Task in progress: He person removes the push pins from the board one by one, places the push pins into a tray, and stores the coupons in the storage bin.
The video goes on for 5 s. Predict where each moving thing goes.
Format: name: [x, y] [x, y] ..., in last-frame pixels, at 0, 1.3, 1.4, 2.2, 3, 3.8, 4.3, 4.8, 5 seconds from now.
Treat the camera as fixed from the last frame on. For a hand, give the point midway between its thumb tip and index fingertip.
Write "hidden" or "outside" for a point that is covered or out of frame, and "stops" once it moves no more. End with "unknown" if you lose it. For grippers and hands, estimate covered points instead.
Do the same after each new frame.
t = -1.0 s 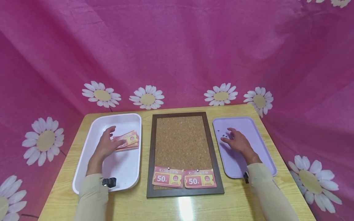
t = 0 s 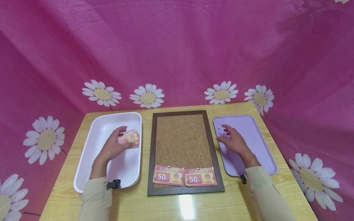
left hand: [135, 134] [149, 144] [150, 145] [160, 154] [165, 159] [167, 163] [168, 166] stops
right hand: [220, 130] [209, 135] [208, 136] [195, 146] [187, 154] [180, 160] [176, 163] [174, 164] [173, 164]

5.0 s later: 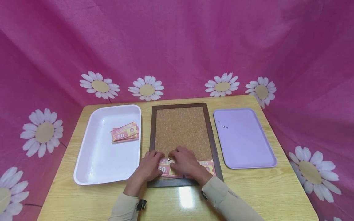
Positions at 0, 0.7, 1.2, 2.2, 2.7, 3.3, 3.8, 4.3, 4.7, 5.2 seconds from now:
pink and yellow coupon: [168, 169] [168, 169] [168, 169] [168, 169] [168, 169] [168, 170] [169, 169] [166, 162] [163, 157] [157, 152]
small metal push pin: [169, 160] [169, 160] [169, 159] [169, 159] [169, 159] [170, 159] [172, 156] [177, 151] [181, 148] [187, 146]
left hand: [166, 161] [166, 163] [166, 163] [166, 163] [166, 163] [165, 164] [165, 161] [163, 157] [160, 152] [155, 147]
right hand: [173, 158] [172, 157] [172, 157] [171, 157] [171, 157] [173, 156] [175, 154] [179, 150] [184, 147] [190, 144]

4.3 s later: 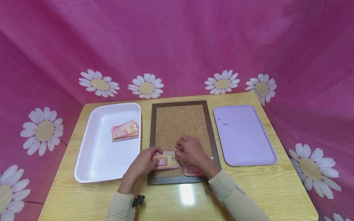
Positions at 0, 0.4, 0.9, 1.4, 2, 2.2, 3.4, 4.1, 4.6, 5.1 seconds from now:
pink and yellow coupon: [166, 160] [163, 155] [157, 150] [151, 145] [145, 144] [140, 144] [127, 137] [122, 132] stops
small metal push pin: [176, 149] [181, 146] [187, 144] [193, 141] [201, 138] [205, 137] [220, 134] [226, 130] stops
left hand: [163, 155] [160, 150] [155, 145] [149, 142] [143, 139] [139, 138] [126, 132] [120, 128] [119, 126] [120, 129]
right hand: [178, 148] [184, 145] [190, 142] [195, 139] [204, 137] [207, 137] [222, 133] [228, 129] stops

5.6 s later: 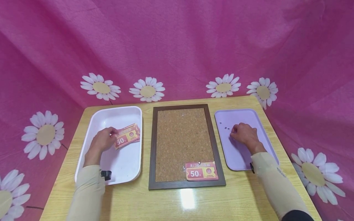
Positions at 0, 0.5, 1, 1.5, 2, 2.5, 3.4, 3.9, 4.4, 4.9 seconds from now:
left hand: [121, 133] [121, 136] [124, 135] [126, 136] [130, 138] [133, 140] [143, 143] [151, 146] [158, 149] [162, 150]
right hand: [232, 133] [232, 134] [231, 133] [227, 134] [226, 136] [225, 137] [220, 140] [217, 142] [214, 147] [211, 149]

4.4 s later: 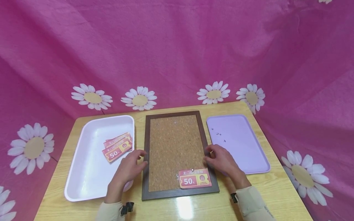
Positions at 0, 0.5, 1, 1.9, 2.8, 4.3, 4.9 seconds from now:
left hand: [150, 156] [155, 158] [160, 161] [172, 168] [182, 173] stops
right hand: [206, 153] [204, 155] [201, 159] [197, 164] [194, 168] stops

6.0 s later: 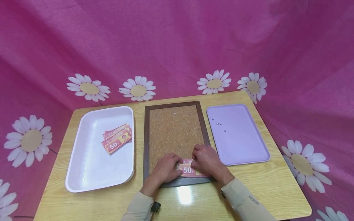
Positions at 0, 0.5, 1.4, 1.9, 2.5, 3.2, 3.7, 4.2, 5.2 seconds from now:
pink and yellow coupon: [191, 169] [193, 170] [193, 167] [192, 166] [183, 162] [171, 153] [161, 149] [144, 141] [124, 138]
small metal push pin: [192, 160] [193, 159] [196, 156] [201, 152] [210, 145] [214, 143] [216, 140] [219, 140] [220, 137]
left hand: [184, 164] [184, 164] [184, 160] [183, 159] [176, 155] [167, 146] [156, 139] [138, 132] [119, 129]
right hand: [196, 159] [196, 158] [199, 155] [204, 150] [212, 144] [217, 141] [218, 140] [221, 139] [222, 136]

